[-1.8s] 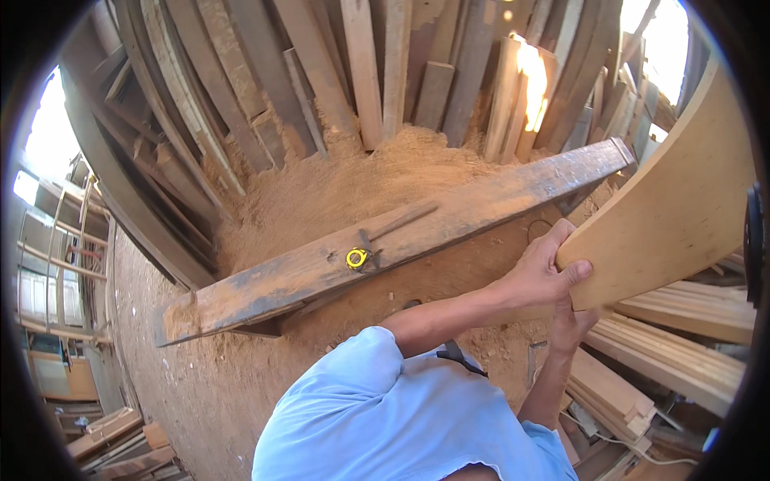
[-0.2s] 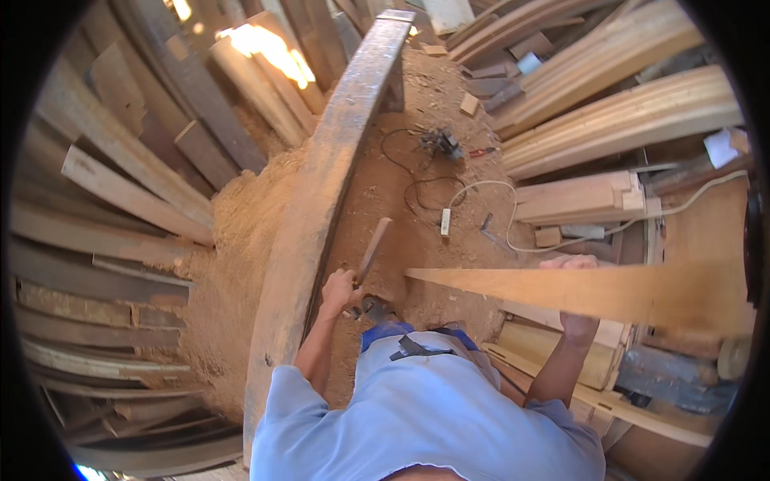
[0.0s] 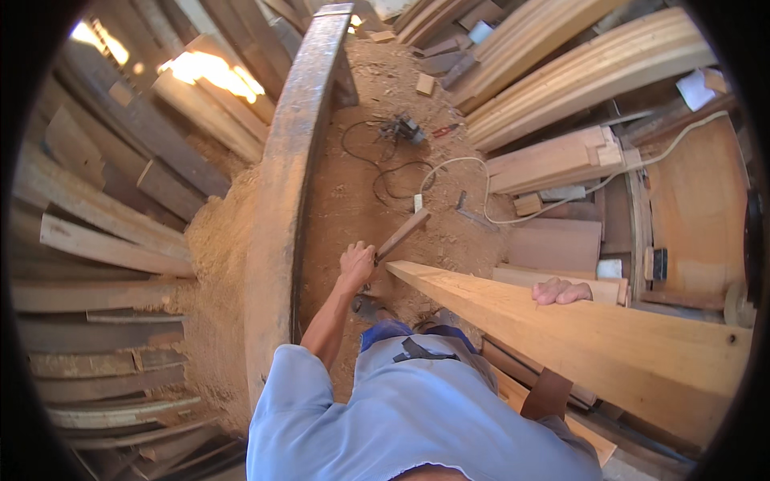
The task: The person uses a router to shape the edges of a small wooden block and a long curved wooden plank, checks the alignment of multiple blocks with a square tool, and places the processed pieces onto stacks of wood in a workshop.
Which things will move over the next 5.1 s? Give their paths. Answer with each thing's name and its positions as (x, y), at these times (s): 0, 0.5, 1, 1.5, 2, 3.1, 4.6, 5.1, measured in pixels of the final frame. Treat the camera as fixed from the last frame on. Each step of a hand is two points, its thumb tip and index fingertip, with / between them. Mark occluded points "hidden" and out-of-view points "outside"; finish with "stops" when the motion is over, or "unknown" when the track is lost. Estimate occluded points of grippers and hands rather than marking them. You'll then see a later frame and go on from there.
long light wooden plank: (553, 327) (590, 331) (590, 335) (579, 309) (566, 187) (339, 246) (315, 171) (307, 163)
wooden-handled hammer: (395, 240) (481, 248) (475, 261) stops
yellow tape measure: hidden hidden (432, 263) (449, 175) stops
left hand: (375, 264)/(374, 254) (466, 249)/(463, 234) (449, 247)/(439, 247) (445, 286)/(454, 267) (412, 288)/(410, 268) (341, 367)/(340, 372) (322, 286)/(279, 264) (317, 279)/(276, 256)
right hand: (587, 314)/(561, 303) (604, 331)/(593, 310) (610, 332)/(599, 318) (602, 313)/(594, 291) (574, 243)/(567, 202) (341, 225)/(340, 231) (322, 166)/(325, 166) (357, 175)/(360, 180)

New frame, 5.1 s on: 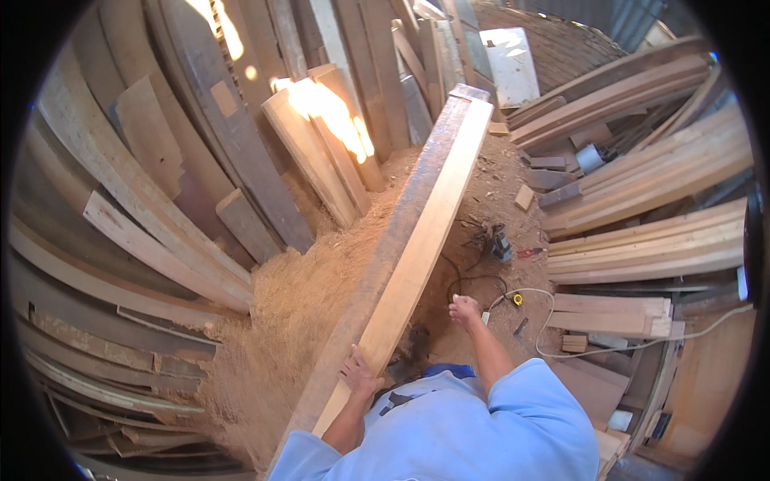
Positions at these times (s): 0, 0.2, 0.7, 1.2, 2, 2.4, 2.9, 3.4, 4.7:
long light wooden plank: (413, 271) (420, 265) (435, 225) (451, 181) (439, 189) stops
grey electric router: (497, 243) (497, 243) (497, 243) (497, 243) (505, 241) (511, 234) (514, 268) (479, 322) (464, 441)
left hand: (383, 380)/(351, 347) (389, 359)/(359, 334) (416, 278)/(402, 254) (431, 211)/(418, 196) (439, 205)/(421, 197) (431, 213)/(418, 199) (490, 270)/(478, 235) (468, 316)/(458, 277) outside
right hand: (453, 295)/(454, 300) (486, 326)/(484, 332) (500, 329)/(494, 334) (515, 286)/(510, 289) (501, 261)/(496, 261) (506, 259)/(506, 260) (500, 319)/(503, 305) (465, 374)/(465, 355) (478, 438)/(479, 430)

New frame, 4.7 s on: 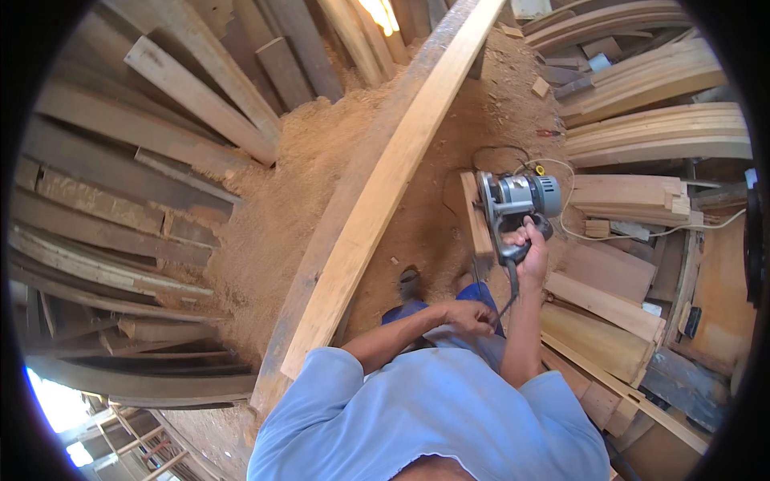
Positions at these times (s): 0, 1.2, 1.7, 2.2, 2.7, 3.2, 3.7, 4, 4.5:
long light wooden plank: (387, 180) (348, 253) (358, 229) (344, 262) (335, 279) (331, 274) stops
grey electric router: (520, 202) (411, 357) (340, 404) (321, 387) (319, 379) (306, 374) (313, 370) (306, 372) (315, 358)
left hand: (490, 334)/(490, 330) (342, 368)/(315, 345) (305, 335)/(299, 326) (299, 335)/(298, 330) stops
right hand: (529, 224)/(528, 218) (419, 380)/(424, 364) (350, 421)/(358, 407) (326, 407)/(335, 393) (310, 395)/(322, 387) (295, 387)/(306, 380) (300, 382)/(311, 378) (297, 383)/(304, 382) (306, 371)/(311, 371)

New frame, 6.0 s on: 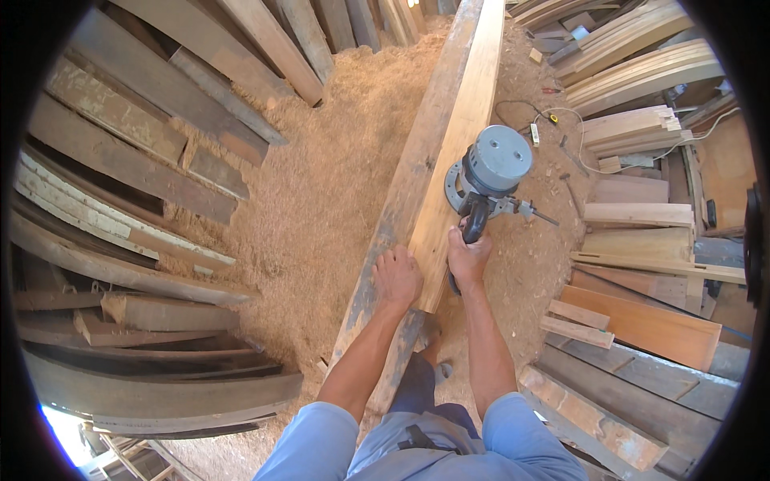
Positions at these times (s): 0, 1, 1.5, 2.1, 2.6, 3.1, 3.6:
grey electric router: (492, 171) (497, 142) (500, 127) (498, 111) (504, 100) (505, 90) (507, 81)
right hand: (455, 226)/(460, 224) (462, 196)/(469, 190) (469, 178)/(474, 174) (474, 158)/(477, 155) (479, 145)/(484, 143) (482, 130)/(487, 128) (485, 120)/(489, 119)

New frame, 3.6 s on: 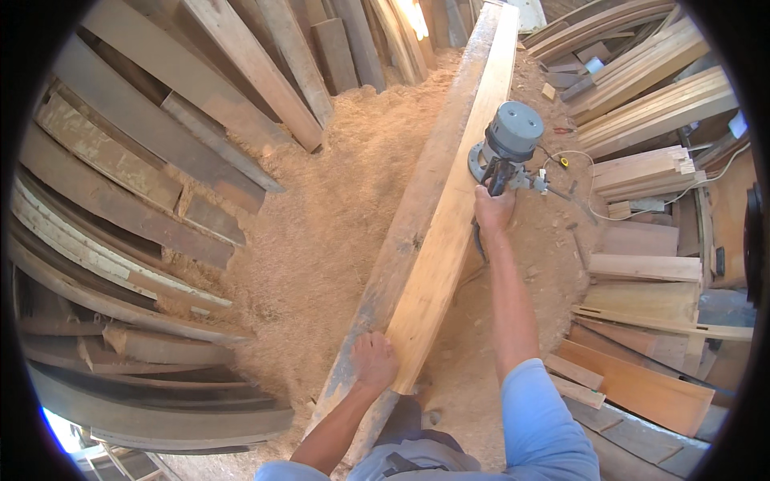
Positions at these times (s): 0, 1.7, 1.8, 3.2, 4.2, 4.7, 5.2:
grey electric router: (509, 142) (517, 102) (518, 102) (520, 79) (520, 67) (522, 59) (522, 54)
left hand: (390, 344)/(382, 342) (428, 258)/(421, 259) (428, 259)/(420, 259) (424, 271)/(416, 272) (420, 278)/(413, 277) (436, 245)/(429, 243) (467, 148)/(461, 148)
right hand: (481, 188)/(487, 185) (496, 142)/(498, 143) (497, 141)/(498, 141) (504, 112)/(506, 111) (505, 97)/(508, 95) (509, 88)/(511, 87) (509, 82)/(511, 80)

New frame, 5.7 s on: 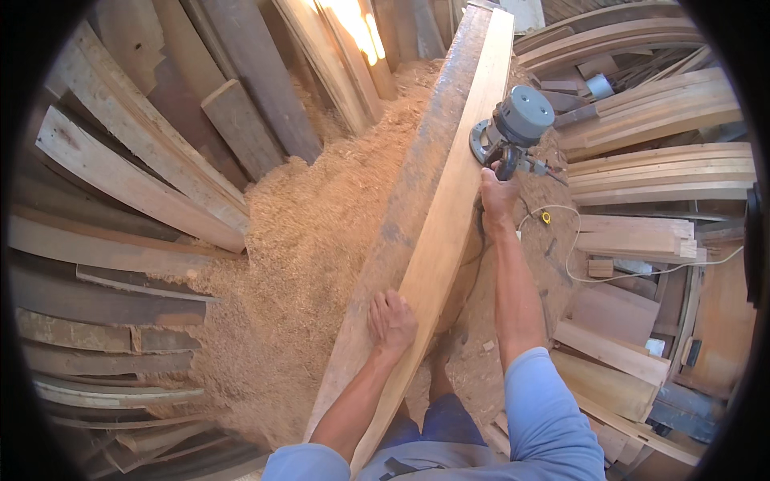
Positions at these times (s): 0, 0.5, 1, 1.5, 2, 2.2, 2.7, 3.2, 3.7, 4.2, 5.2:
grey electric router: (516, 124) (519, 111) (521, 98) (518, 88) (521, 78) (523, 75) (523, 68) (526, 64) (525, 53) (525, 46) (525, 38)
left hand: (404, 303)/(396, 302) (403, 307)/(395, 306) (403, 311)/(394, 309) (399, 314)/(391, 314) (403, 316)/(395, 316) (404, 319)/(396, 318) (417, 287)/(411, 274) (457, 168)/(450, 168) (457, 170)/(449, 170) (456, 173)/(448, 173) (472, 120)/(464, 120)
right hand: (486, 170)/(489, 170) (491, 155)/(493, 155) (493, 141)/(496, 140) (494, 127)/(498, 127) (501, 118)/(505, 114) (502, 114)/(506, 110) (504, 104)/(509, 101) (507, 99)/(511, 97) (507, 85)/(511, 83) (508, 75)/(512, 74) (510, 65)/(513, 63)

